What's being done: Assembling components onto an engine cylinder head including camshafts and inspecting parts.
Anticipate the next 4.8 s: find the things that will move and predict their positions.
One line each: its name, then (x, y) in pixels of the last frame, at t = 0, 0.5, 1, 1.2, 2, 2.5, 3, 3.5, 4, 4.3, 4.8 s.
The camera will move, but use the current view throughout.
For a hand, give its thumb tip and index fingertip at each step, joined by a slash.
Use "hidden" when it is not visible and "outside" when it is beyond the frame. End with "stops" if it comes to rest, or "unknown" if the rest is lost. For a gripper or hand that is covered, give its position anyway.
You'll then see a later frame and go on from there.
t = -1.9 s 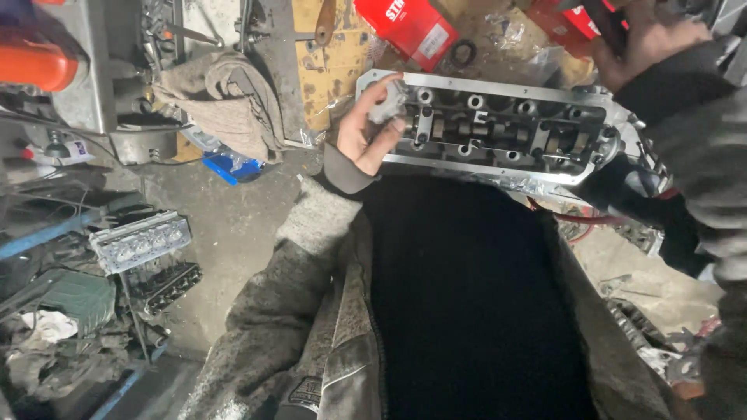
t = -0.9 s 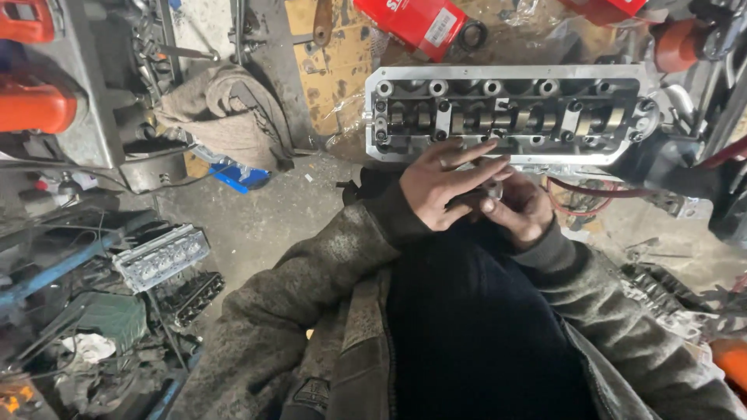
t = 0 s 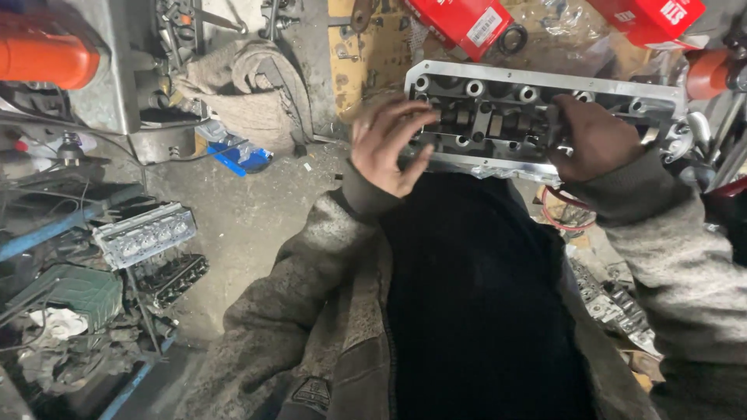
silver camshaft bearing cap: (554, 126) (555, 129) (546, 91) stops
beige shop rag: (243, 93) (243, 93) (243, 93) (243, 93) (243, 93) (243, 93) (243, 93) (243, 93) (243, 93) (243, 93) (296, 173)
left hand: (427, 140)/(429, 107) (479, 150)/(497, 99) (495, 144)/(496, 134) (496, 144)/(508, 126) (524, 101)/(522, 75) (527, 88)/(543, 44) (455, 77)/(440, 51) (406, 84)/(403, 49) (383, 93)/(365, 67) (326, 84)/(314, 49) (237, 171)/(235, 151)
right hand: (552, 148)/(559, 96) (541, 153)/(551, 111) (558, 179)/(616, 130) (581, 186)/(632, 140) (720, 136)/outside (679, 174)/(705, 141) (636, 168)/(647, 160) (578, 165)/(587, 159) (390, 53)/(388, 31) (394, 50)/(398, 26) (287, 167)/(239, 101)

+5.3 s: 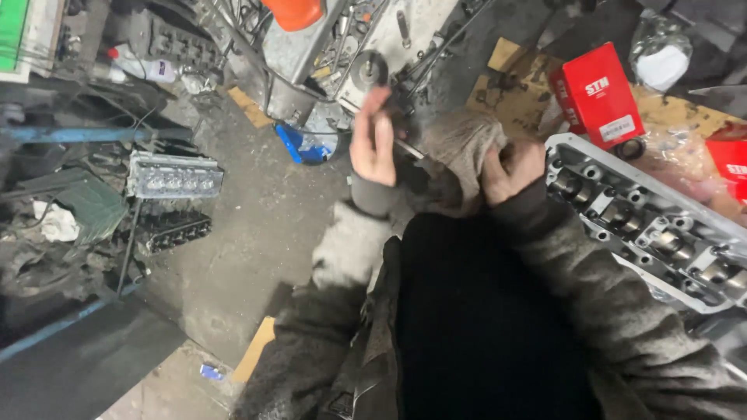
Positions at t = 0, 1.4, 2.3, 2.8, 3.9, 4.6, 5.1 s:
beige shop rag: (459, 154) (436, 80) (448, 206) (405, 106) (387, 75) stops
black-handled metal pickup tool: hidden (555, 300) (500, 246) (716, 305) outside (707, 293) (695, 336)
left hand: (390, 117)/(383, 84) (452, 153)/(448, 130) (449, 225)/(459, 213) (431, 89)/(418, 79) (668, 213)/(674, 208) (668, 208)/(671, 203) (667, 247)/(691, 222)
right hand: (479, 141)/(490, 142) (557, 301)/(542, 287) (495, 230)/(463, 244) (703, 308)/(698, 289) (733, 328)/(729, 326) (699, 310)/(701, 299) (730, 353)/(707, 347)

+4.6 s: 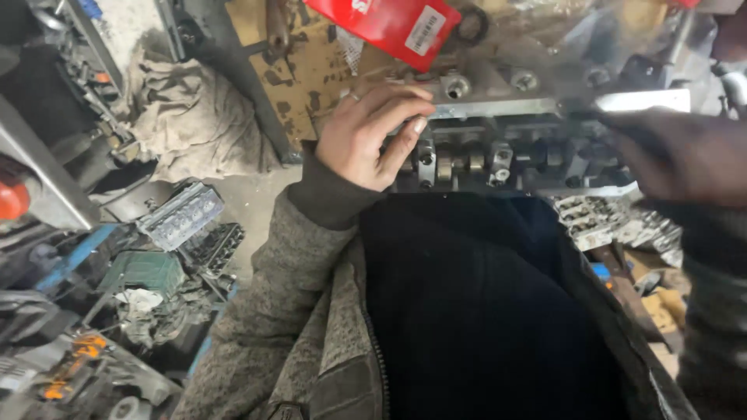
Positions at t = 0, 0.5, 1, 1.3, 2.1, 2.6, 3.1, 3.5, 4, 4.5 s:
black-handled metal pickup tool: (613, 117) (600, 207) (217, 306) (100, 252) hidden hidden hidden hidden hidden hidden
gray-green impact wrench: hidden hidden hidden hidden (704, 286) (704, 286) (738, 286) (690, 271) (702, 259) (727, 273)
left hand: (424, 124)/(427, 110) (417, 218)/(424, 163) (208, 274)/(187, 250) (131, 235)/(91, 214) (216, 286)/(199, 276) (475, 352)/(501, 352) (723, 366)/outside (705, 338)/outside (704, 361)/outside (706, 368)/outside
right hand: (610, 150)/(610, 127) (642, 218)/(626, 207) (214, 310)/(218, 293) (95, 261)/(91, 246) (380, 324)/(396, 288) outside (738, 359)/outside (708, 348)/outside (638, 166)/(648, 155) (682, 210)/(682, 206)

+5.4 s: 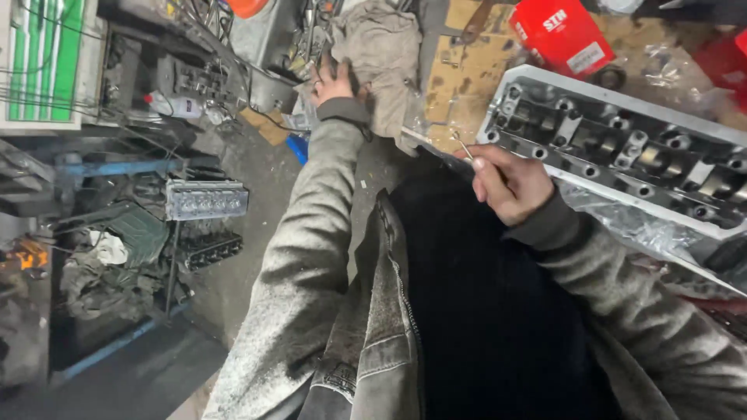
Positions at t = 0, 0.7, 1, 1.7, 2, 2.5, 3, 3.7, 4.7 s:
beige shop rag: (381, 64) (392, 69) (388, 60) (381, 60) (392, 82) stops
long thin metal rod: (449, 152) (431, 135) (427, 129) (417, 116) (420, 116) (696, 330) outside outside outside
left hand: (362, 76)/(341, 53) (414, 116)/(410, 106) (408, 96)/(397, 102) (380, 86)/(382, 79) (399, 99)/(397, 74) (535, 203)/(544, 198) (620, 223)/(634, 203) (637, 219)/(641, 207) (581, 167)/(588, 164)
right hand: (482, 163)/(468, 148) (423, 134)/(421, 128) (421, 128)/(420, 118) (426, 128)/(417, 109) (435, 131)/(429, 112) (647, 294)/(643, 271) outside (728, 236)/(734, 230) (703, 237)/(691, 227)

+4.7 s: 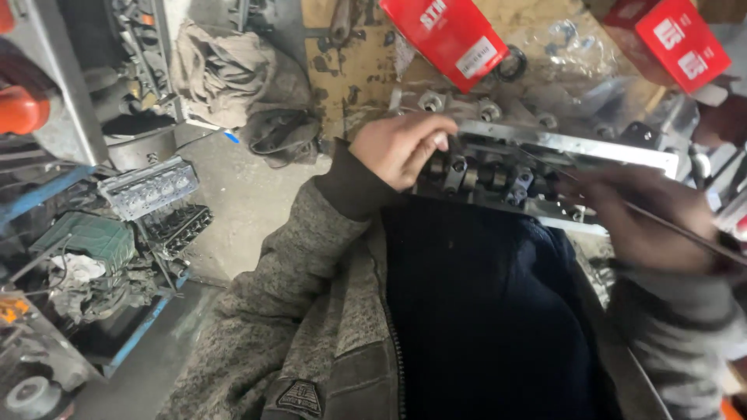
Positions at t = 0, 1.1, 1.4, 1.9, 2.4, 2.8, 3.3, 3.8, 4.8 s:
long thin metal rod: (675, 229) (694, 184) (692, 245) hidden hidden hidden hidden hidden hidden
left hand: (442, 140)/(450, 132) (451, 148)/(443, 150) (454, 173)/(440, 165) (446, 184)/(452, 176) (529, 246)/(511, 242) (594, 280)/(579, 249) (468, 228)/(483, 214) (428, 218)/(437, 209) (513, 150)/(523, 141)
right hand: (596, 189)/(584, 177) (669, 144)/(642, 150) (615, 174)/(580, 206) unknown

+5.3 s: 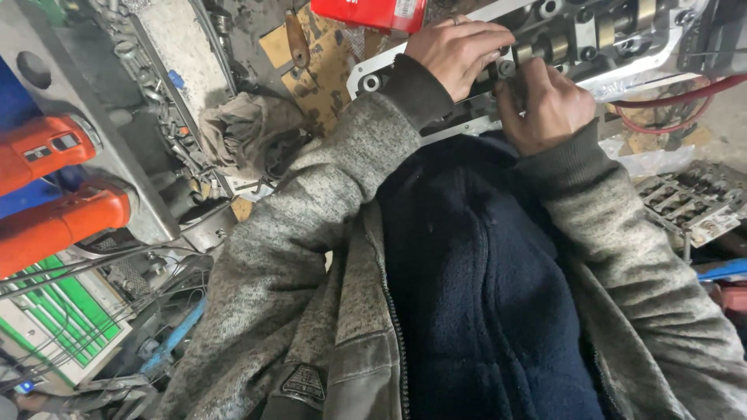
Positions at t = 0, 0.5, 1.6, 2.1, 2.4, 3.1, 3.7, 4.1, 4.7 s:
left hand: (494, 57)/(508, 39) (498, 63)/(508, 37) (500, 65)/(502, 49) (492, 66)/(509, 53) (494, 66)/(504, 50) (486, 62)/(502, 41) (492, 70)/(508, 54) (495, 73)/(505, 57) (494, 76)/(517, 64)
right hand: (507, 84)/(526, 81) (500, 84)/(522, 88) (499, 89)/(521, 84) (500, 90)/(521, 90) (499, 93)/(519, 79) (497, 91)/(519, 99) (499, 92)/(520, 92) (501, 94)/(519, 97) (495, 97)/(517, 104)

